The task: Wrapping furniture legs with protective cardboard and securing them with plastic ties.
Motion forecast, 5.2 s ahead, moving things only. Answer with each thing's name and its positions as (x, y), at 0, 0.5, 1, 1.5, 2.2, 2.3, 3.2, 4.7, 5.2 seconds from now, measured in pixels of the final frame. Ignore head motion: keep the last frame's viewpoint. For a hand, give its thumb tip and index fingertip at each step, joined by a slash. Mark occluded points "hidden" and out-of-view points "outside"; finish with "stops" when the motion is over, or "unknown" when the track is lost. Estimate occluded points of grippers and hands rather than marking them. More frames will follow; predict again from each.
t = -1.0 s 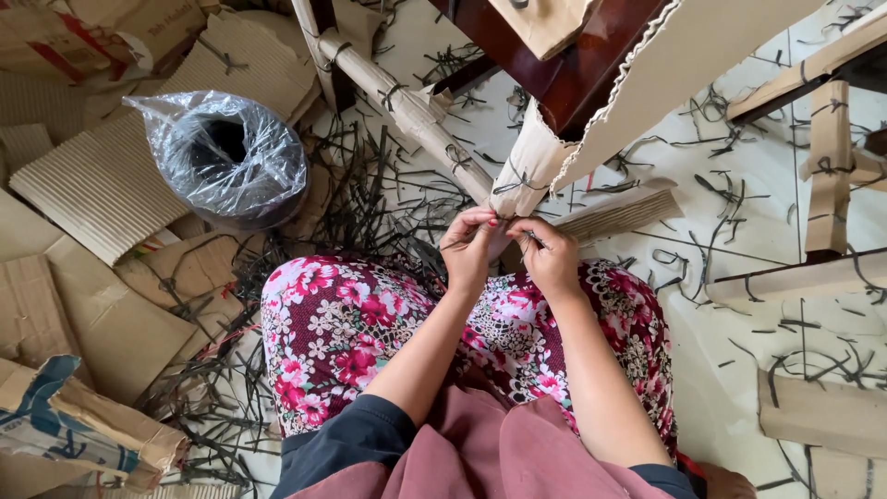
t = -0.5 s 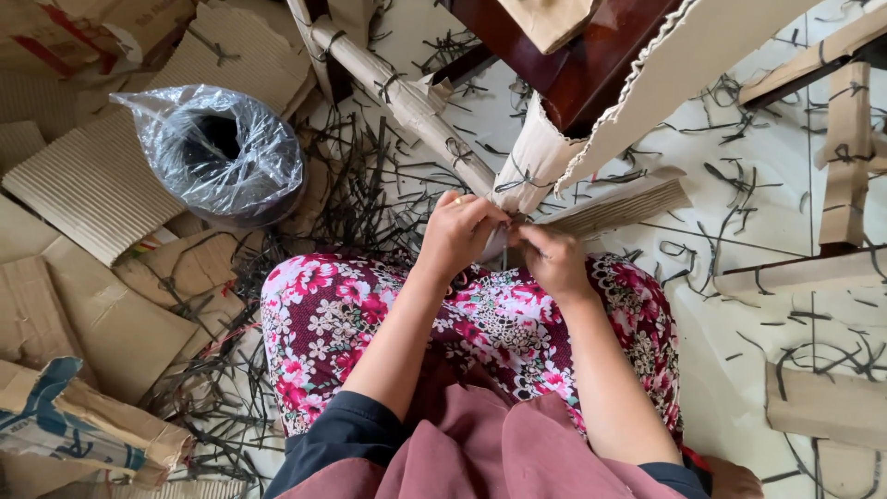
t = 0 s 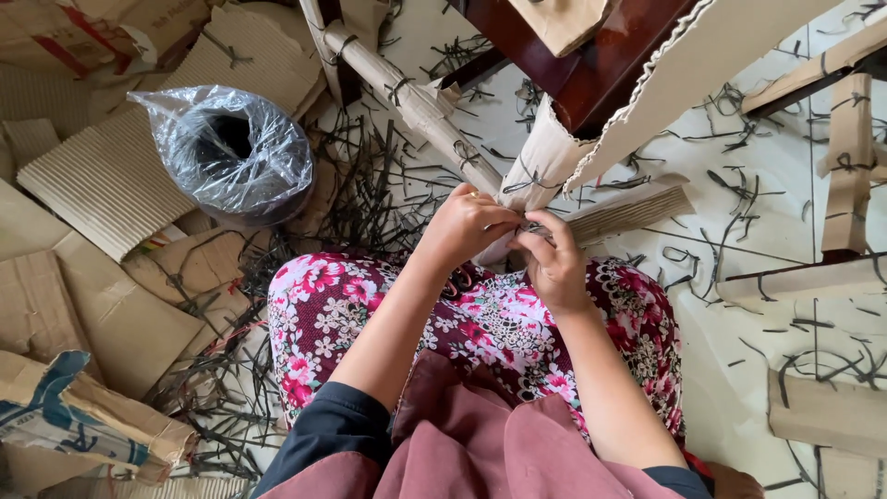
black plastic tie string: (527, 226) (513, 222) (511, 219) (513, 222) (509, 223) (509, 222) (488, 229) (507, 223) (501, 223)
left hand: (516, 226)/(516, 223) (511, 229)/(509, 228) (508, 226)/(509, 228) (509, 238)/(506, 219) (502, 231)/(488, 220) (504, 227)/(489, 211) (468, 220)/(452, 224) (534, 232)/(492, 214) (494, 240)/(492, 245)
right hand: (519, 236)/(516, 240) (512, 218)/(523, 224) (514, 234)/(513, 224) (523, 231)/(515, 228) (510, 232)/(510, 235) (508, 236)/(507, 238) (516, 253)/(515, 248) (564, 342)/(588, 340) (584, 339)/(598, 337)

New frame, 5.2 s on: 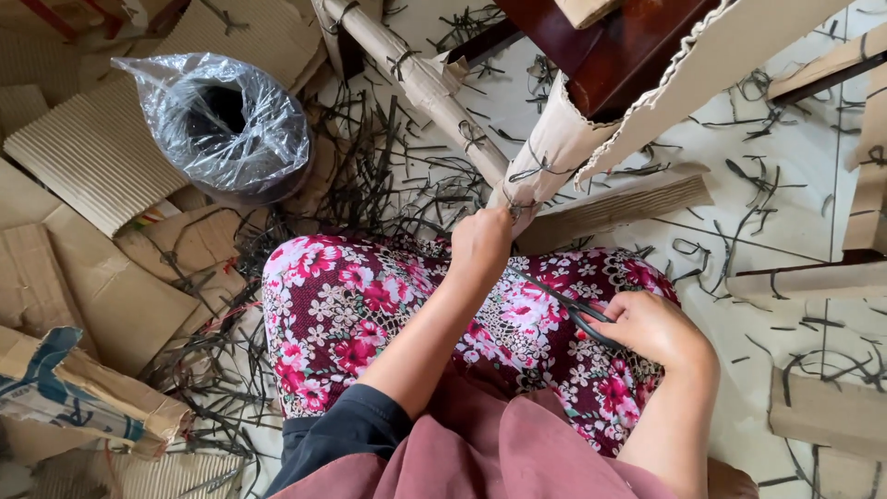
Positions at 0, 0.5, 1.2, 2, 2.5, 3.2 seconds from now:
black plastic tie string: (509, 209) (502, 222) (500, 227) (444, 229) (457, 243) (471, 243)
black-handled scissors: (571, 306) (596, 303) (567, 287) (543, 284) (525, 295) hidden
left hand: (501, 226)/(498, 231) (497, 237)/(488, 255) (499, 253)/(492, 258) (443, 243)/(437, 235) (450, 259)/(447, 261) (473, 244)/(489, 239)
right hand: (590, 334)/(605, 332) (610, 354)/(603, 324) (568, 331)/(578, 323) (544, 312)/(563, 326) (526, 303)/(555, 331) (496, 280)/(494, 263)

